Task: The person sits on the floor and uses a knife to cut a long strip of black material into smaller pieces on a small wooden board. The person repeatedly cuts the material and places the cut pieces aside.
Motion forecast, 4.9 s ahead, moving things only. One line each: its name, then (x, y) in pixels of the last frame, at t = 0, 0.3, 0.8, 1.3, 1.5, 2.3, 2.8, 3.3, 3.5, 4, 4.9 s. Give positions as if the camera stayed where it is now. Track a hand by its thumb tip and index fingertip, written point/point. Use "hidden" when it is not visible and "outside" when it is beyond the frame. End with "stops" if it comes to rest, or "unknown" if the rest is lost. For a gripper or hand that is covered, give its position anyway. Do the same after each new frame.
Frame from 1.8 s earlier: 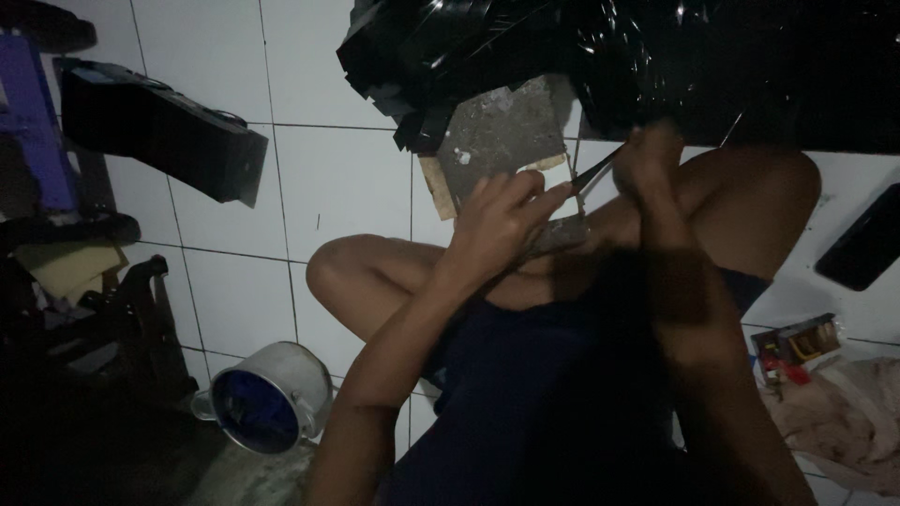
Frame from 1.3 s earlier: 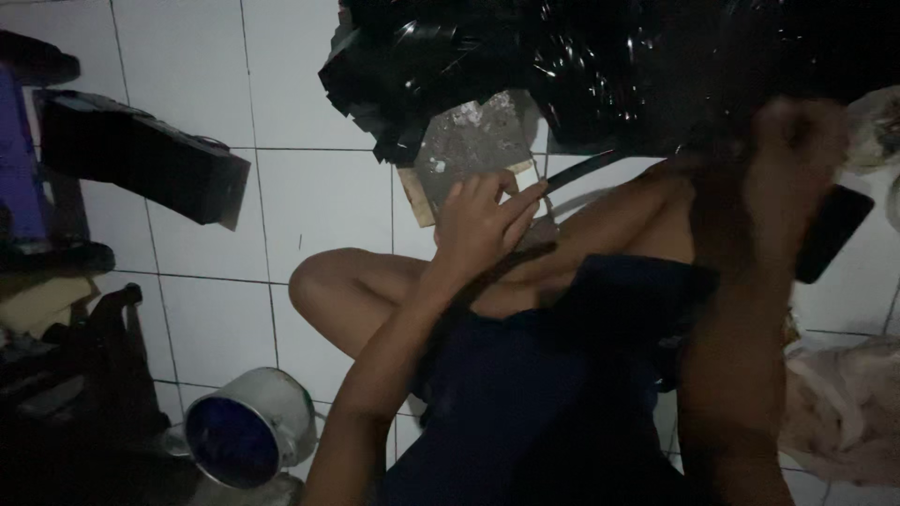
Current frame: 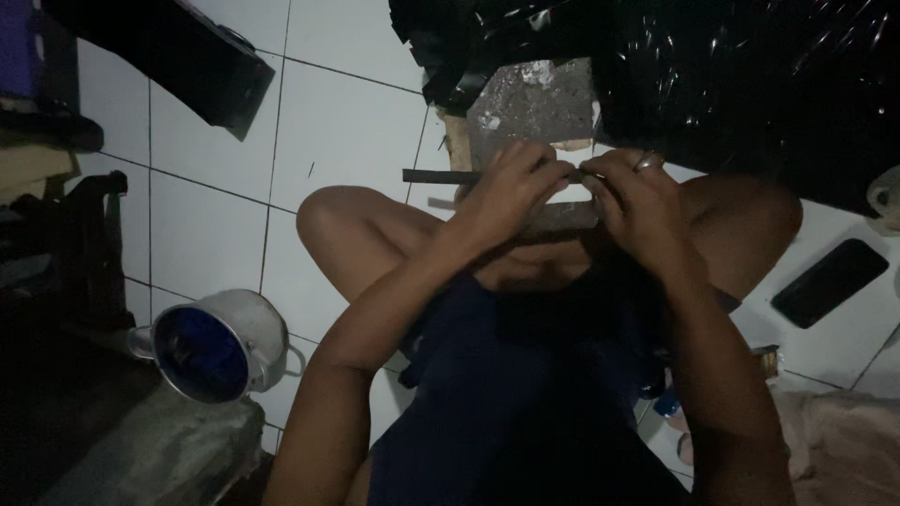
black strip: (485, 177) (483, 178) (479, 180) (482, 179) (479, 181) (577, 178) (584, 177) (587, 177) (590, 178) (593, 178) (614, 166)
left hand: (563, 189)/(572, 169) (565, 187)/(574, 167) (569, 192)/(572, 174) (553, 194)/(572, 182) (554, 198)/(571, 187) (553, 195)/(569, 177) (564, 190)/(572, 179) (560, 187)/(572, 180) (564, 188)/(574, 180) (566, 190)/(580, 180) (573, 199)/(602, 178)
right hand: (588, 183)/(584, 165) (590, 180)/(591, 159) (596, 184)/(584, 166) (621, 198)/(590, 175) (624, 199)/(592, 177) (609, 150)/(604, 167) (619, 145)/(611, 159) (630, 139)/(621, 151) (630, 135)/(622, 147) (633, 133)/(630, 144) (693, 140)/(695, 146)

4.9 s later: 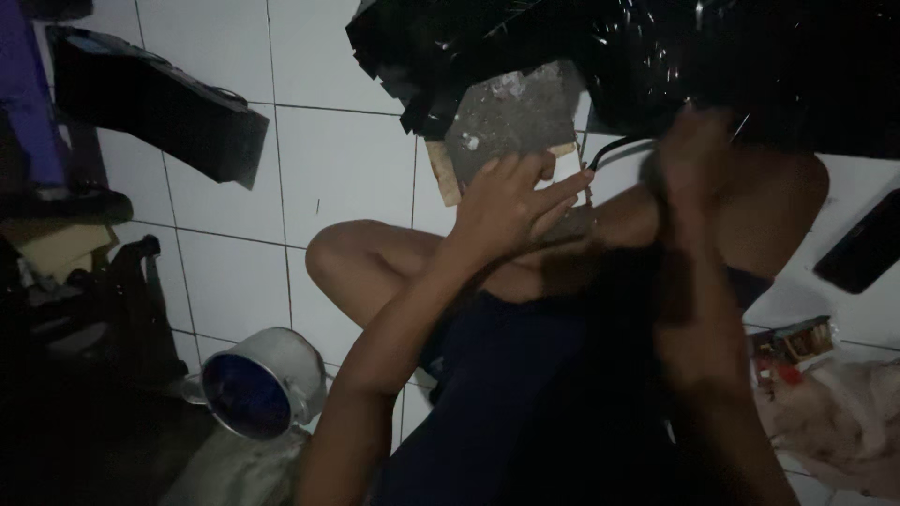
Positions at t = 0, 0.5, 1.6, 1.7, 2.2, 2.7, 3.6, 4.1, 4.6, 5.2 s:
black strip: hidden hidden (527, 103) (535, 139) (532, 188) (566, 185) (531, 191) (589, 175) (602, 170) (617, 163)
left hand: (568, 195)/(592, 170) (567, 187)/(584, 160) (492, 125)/(499, 88) (490, 151)/(504, 120) (515, 206)/(509, 177) (558, 192)/(561, 177) (569, 198)/(586, 180) (558, 195)/(578, 181) (565, 194)/(581, 179) (568, 200)/(589, 181)

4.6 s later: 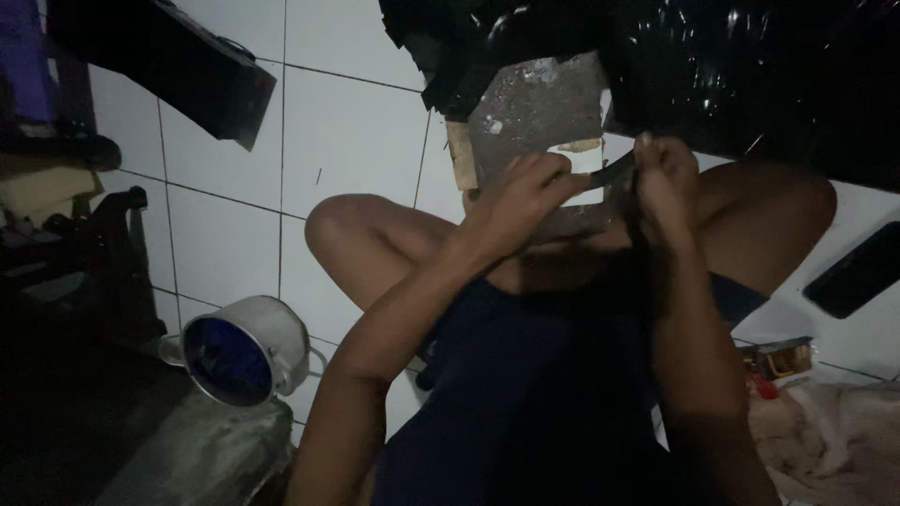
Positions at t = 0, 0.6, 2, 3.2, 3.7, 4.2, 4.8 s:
black strip: (605, 176) (619, 172) (568, 158) (473, 190) (475, 189) (580, 179) (586, 177)
left hand: (568, 194)/(586, 180) (571, 200)/(594, 182) (539, 181)/(557, 146) (562, 198)/(570, 184) (555, 200)/(573, 184) stops
right hand: (645, 134)/(638, 149) (672, 129)/(667, 141) (582, 246)/(583, 228) (604, 181)/(595, 175) (629, 195)/(602, 174) (609, 158)/(606, 167) (616, 141)/(611, 155)

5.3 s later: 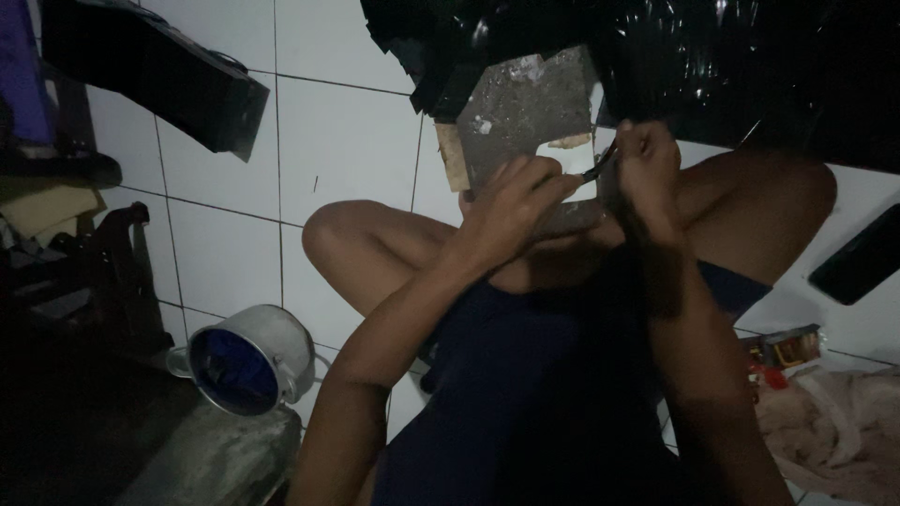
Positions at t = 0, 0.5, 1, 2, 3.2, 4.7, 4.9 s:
black strip: (593, 171) (602, 171) (613, 161) hidden hidden hidden hidden
black strip: hidden hidden hidden hidden hidden (545, 172) (531, 211)
left hand: (557, 200)/(576, 179) (559, 198)/(582, 181) (559, 198)/(589, 180) (573, 200)/(594, 173) (511, 22)/outside (477, 179)/(494, 145) (469, 213)/(490, 181)
right hand: (627, 129)/(623, 141) (643, 118)/(644, 127) (654, 117)/(653, 127) (884, 42)/(869, 34) (655, 194)/(657, 184) (644, 191)/(647, 174) (609, 199)/(615, 169)

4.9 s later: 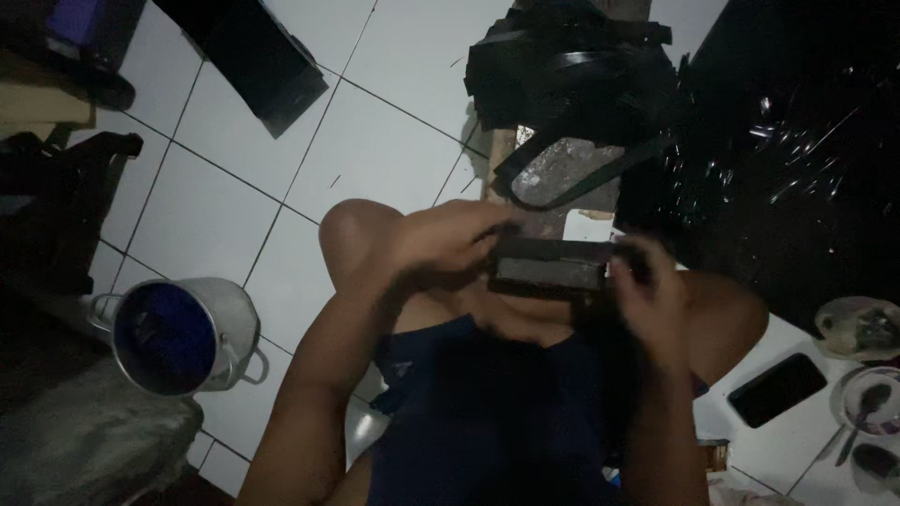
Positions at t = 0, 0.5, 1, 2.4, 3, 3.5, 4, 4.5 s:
black strip: (551, 249) (495, 232) (581, 235) (607, 233) (613, 236) stops
left hand: (498, 234)/(525, 212) (580, 248)/(596, 224) (575, 247)/(584, 228) (577, 245)/(599, 233) (585, 256)/(604, 239) (582, 250)/(603, 241) (578, 251)/(602, 243) (583, 259)/(607, 241)
right hand: (619, 259)/(629, 236) (597, 239)/(601, 223) (609, 244)/(604, 226) (629, 217)/(620, 229) (638, 215)/(631, 229) (644, 214)/(640, 223) (648, 214)/(644, 224) (655, 214)/(650, 226)

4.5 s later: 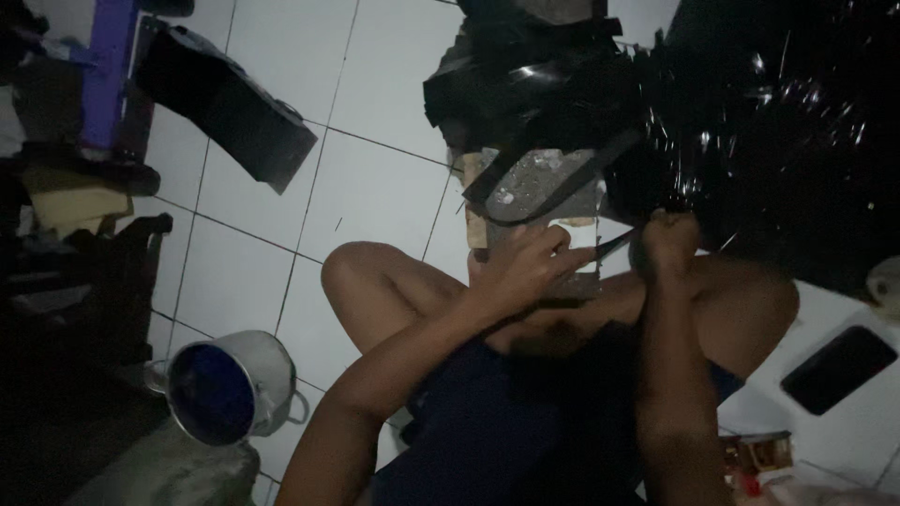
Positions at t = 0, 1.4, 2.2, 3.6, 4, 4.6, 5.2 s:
black strip: (616, 242) (565, 256) (486, 253) (591, 250) (587, 253) (592, 252) (597, 252)
left hand: (573, 273)/(592, 253) (527, 265)/(553, 250) (563, 266)/(567, 247) (561, 281)/(585, 250) (559, 268)/(575, 256) (565, 265)/(580, 254) (567, 268)/(584, 255)
right hand: (658, 210)/(656, 223) (599, 271)/(604, 257) (585, 256)/(582, 239) (610, 236)/(608, 246) (616, 233)/(612, 248) (619, 222)/(616, 234) (623, 214)/(622, 223)

